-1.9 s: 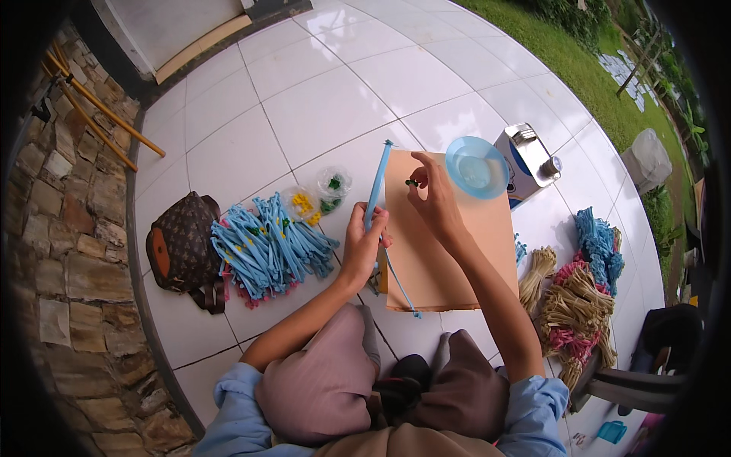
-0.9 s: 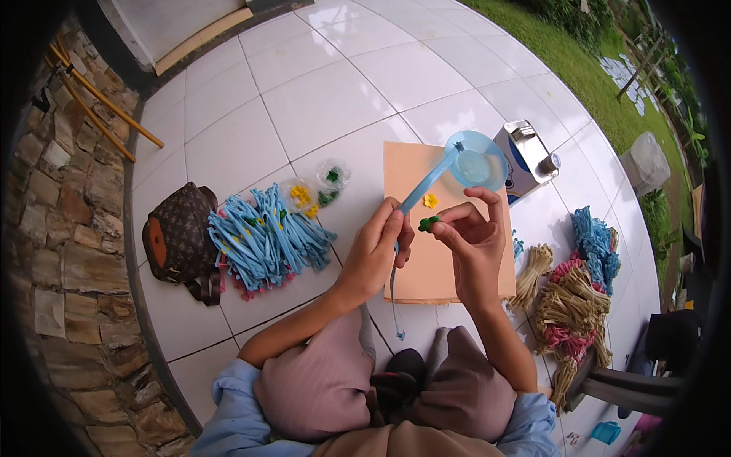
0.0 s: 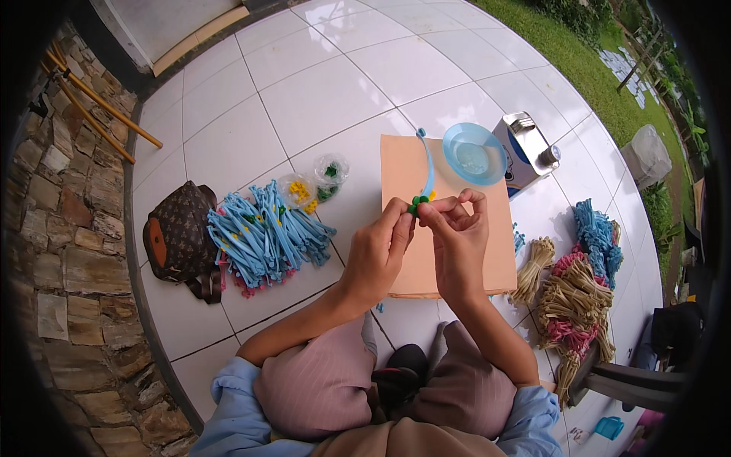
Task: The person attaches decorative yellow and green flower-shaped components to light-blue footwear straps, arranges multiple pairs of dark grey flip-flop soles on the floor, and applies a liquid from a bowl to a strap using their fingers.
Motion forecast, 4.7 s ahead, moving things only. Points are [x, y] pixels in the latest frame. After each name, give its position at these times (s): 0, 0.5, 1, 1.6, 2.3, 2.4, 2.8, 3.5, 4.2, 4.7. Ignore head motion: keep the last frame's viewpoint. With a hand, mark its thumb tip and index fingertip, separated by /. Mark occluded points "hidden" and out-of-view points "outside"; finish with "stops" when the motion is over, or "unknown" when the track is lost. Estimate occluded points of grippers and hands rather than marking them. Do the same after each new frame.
light-blue flip-flop strap: [420, 203] [415, 205] [386, 209] [298, 95] [344, 216] [328, 190] [325, 197] [378, 217] [356, 200] [383, 213]
green flower ornament: [418, 205] [416, 201] [393, 190] [265, 90] hidden hidden hidden hidden hidden hidden
yellow flower ornament: [432, 195] [432, 195] [432, 195] [432, 195] [432, 195] [432, 195] [432, 195] [432, 195] [424, 193] [405, 204]
left hand: [409, 217]/[409, 223] [404, 213]/[406, 228] [383, 221]/[401, 206] [278, 83]/[302, 79] [318, 206]/[330, 182] [308, 196]/[308, 181] [314, 202]/[309, 197] [367, 218]/[369, 210] [365, 209]/[346, 216] [388, 215]/[360, 231]
right hand: [425, 207]/[458, 196] [422, 200]/[455, 176] [408, 178]/[432, 168] [317, 206]/[343, 138] [344, 228]/[358, 144] [359, 227]/[374, 138] [422, 232]/[461, 157] [478, 210]/[503, 172] [429, 199]/[432, 179] [423, 205]/[451, 186]

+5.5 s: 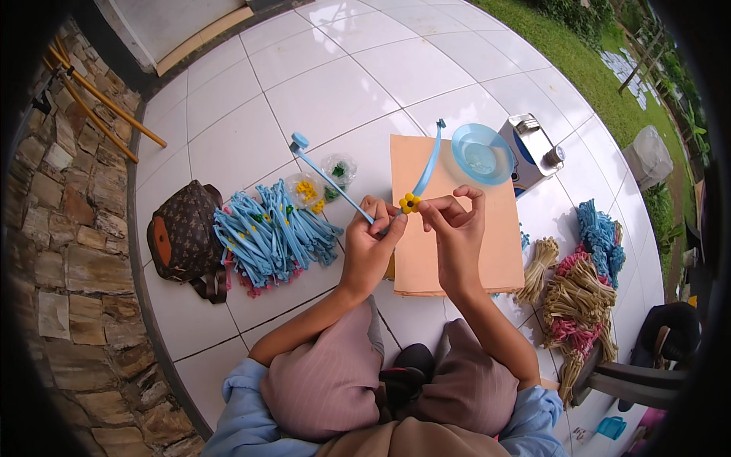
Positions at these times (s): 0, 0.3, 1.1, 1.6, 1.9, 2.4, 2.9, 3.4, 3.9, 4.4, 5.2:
light-blue flip-flop strap: [397, 211] [398, 212] [392, 221] [327, 193] [273, 182] [234, 212] [282, 204] hidden hidden hidden hidden
yellow flower ornament: [409, 203] [409, 204] [402, 211] [348, 181] [281, 181] hidden hidden hidden hidden hidden hidden
left hand: [405, 218]/[380, 233] [405, 219]/[380, 234] [402, 225]/[378, 243] [351, 200]/[321, 209] [271, 213]/[247, 165] [229, 194]/[224, 184] [272, 187]/[274, 174] [377, 123]/[368, 124] outside [195, 156]/[202, 156] [173, 302]/[181, 304]
right hand: [424, 204]/[454, 192] [424, 206]/[454, 193] [407, 202]/[434, 173] [385, 179]/[364, 142] [313, 176]/[316, 131] [289, 214]/[301, 192] [284, 196]/[280, 184] [552, 109]/[547, 115] [578, 366]/[574, 358] [696, 272]/[693, 249] unknown

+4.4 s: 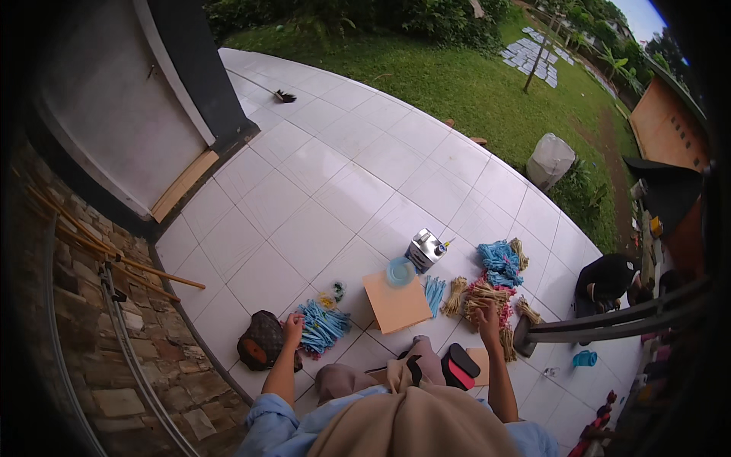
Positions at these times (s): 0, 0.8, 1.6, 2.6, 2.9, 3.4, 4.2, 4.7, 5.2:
stack of soles with grey top: hidden [412, 384] [412, 384] [392, 373] [389, 371] [384, 368] stops
grey flip-flop sole: hidden hidden hidden [406, 381] [406, 381] [406, 381] [403, 381] [403, 377] [399, 366]
black flip-flop sole: hidden [422, 394] [422, 394] [422, 394] [422, 394] [422, 394] [422, 393] [431, 388] [418, 366]
left hand: [300, 320]/[301, 319] [310, 370]/[312, 370] [361, 420]/[360, 416] [382, 382]/[377, 371] [385, 381]/[374, 361] [389, 369]/[367, 368] [411, 398]/[406, 390] [410, 398]/[395, 391] [405, 372]/[394, 370]
right hand: [474, 310]/[476, 302] outside [480, 405]/[480, 401] [397, 377]/[416, 367] [390, 378]/[406, 375] [390, 369]/[396, 361] [421, 393]/[434, 386] [430, 385]/[441, 381] [418, 360]/[426, 351]

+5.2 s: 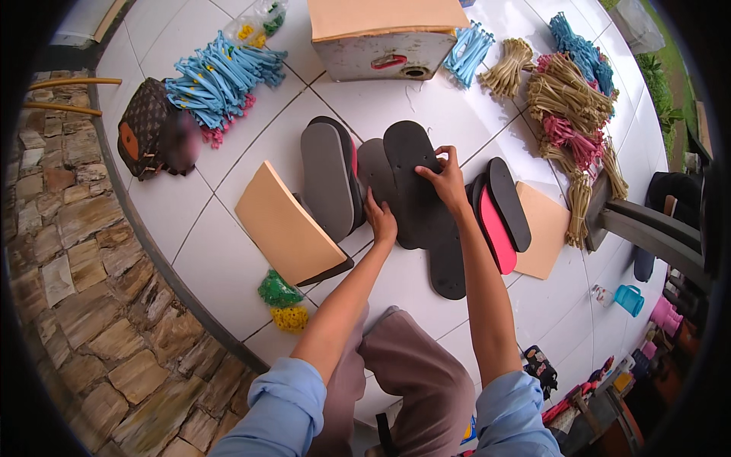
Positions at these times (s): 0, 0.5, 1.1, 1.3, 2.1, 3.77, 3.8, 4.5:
stack of soles with grey top: [329, 178] [329, 178] [351, 185] [358, 193] [354, 196] [360, 191] [359, 192] [350, 196]
stack of black and pink soles: [500, 216] [500, 216] [500, 216] [500, 216] [500, 216] [413, 174] [413, 175] [408, 181]
black flip-flop sole: [415, 181] [408, 193] [395, 185] [401, 192] [400, 193] hidden hidden hidden
left hand: [387, 198]/[365, 187] [378, 187]/[357, 157] [367, 185]/[316, 168] [370, 190]/[326, 174] [461, 259]/[446, 240] [387, 175]/[347, 142] [385, 178]/[346, 144] [384, 183]/[358, 168]
right hand: [419, 169]/[439, 153] [413, 192]/[439, 181] [395, 188]/[422, 170] [398, 196]/[424, 175] [530, 250]/[533, 245] [420, 183]/[432, 164] [418, 183]/[435, 162] [408, 188]/[437, 159]

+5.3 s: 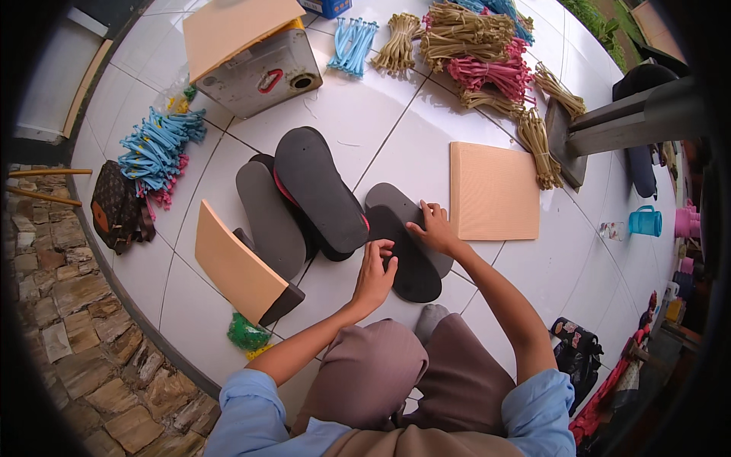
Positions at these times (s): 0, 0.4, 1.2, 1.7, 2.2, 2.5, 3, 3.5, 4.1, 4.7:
stack of black and pink soles: [320, 190] [320, 190] [330, 185] [335, 183] [327, 187] [325, 188] [319, 191] [275, 219] [275, 219] hidden
pair of black and grey soles: [405, 246] [410, 245] [262, 209] [264, 220] [274, 216] [272, 220] [270, 222] [262, 241] [262, 241] hidden
tan textured foam sheet: [236, 266] [236, 266] [236, 266] [236, 266] [236, 266] [236, 266] [236, 266] [236, 266] [210, 256] [312, 188]
left hand: [393, 260]/[388, 245] [405, 252]/[379, 237] [260, 192]/[233, 182] [257, 206]/[239, 182] [274, 201]/[249, 189] [276, 203]/[247, 186] [271, 204]/[264, 195] [225, 244]/[208, 239] [202, 279]/[199, 281] [276, 207]/[248, 202]
right hand: [407, 222]/[424, 198] [413, 229]/[432, 211] [295, 156]/[313, 129] [327, 185]/[350, 156] [319, 188]/[345, 151] [316, 194]/[341, 153] [311, 192]/[349, 150] [259, 196]/[255, 161] [209, 226]/[192, 199] [342, 155]/[353, 123]

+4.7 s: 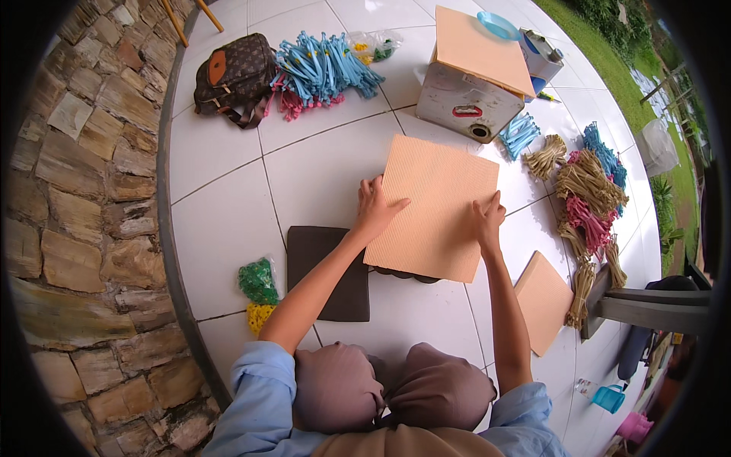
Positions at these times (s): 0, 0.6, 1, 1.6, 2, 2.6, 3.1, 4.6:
black foam sheet: [328, 274] [328, 274] [320, 274] [296, 158] [537, 286] [519, 318] [512, 366] [617, 390]
thick tan foam sheet: [544, 302] [544, 302] [544, 302] [544, 302] [544, 302] [523, 301] [520, 359] [626, 401]
left hand: [398, 200]/[371, 178] [392, 215]/[390, 195] [311, 277]/[275, 252] [274, 162]/[254, 138] [530, 257]/[532, 217] [504, 303]/[508, 275] [512, 356]/[530, 335] [213, 437]/[213, 424]
right hand: [471, 202]/[491, 187] [421, 210]/[428, 185] [321, 265]/[315, 228] [338, 160]/[352, 141] [562, 301]/[557, 299] [529, 326]/[543, 332] [516, 383]/[521, 395] [675, 196]/[669, 194]

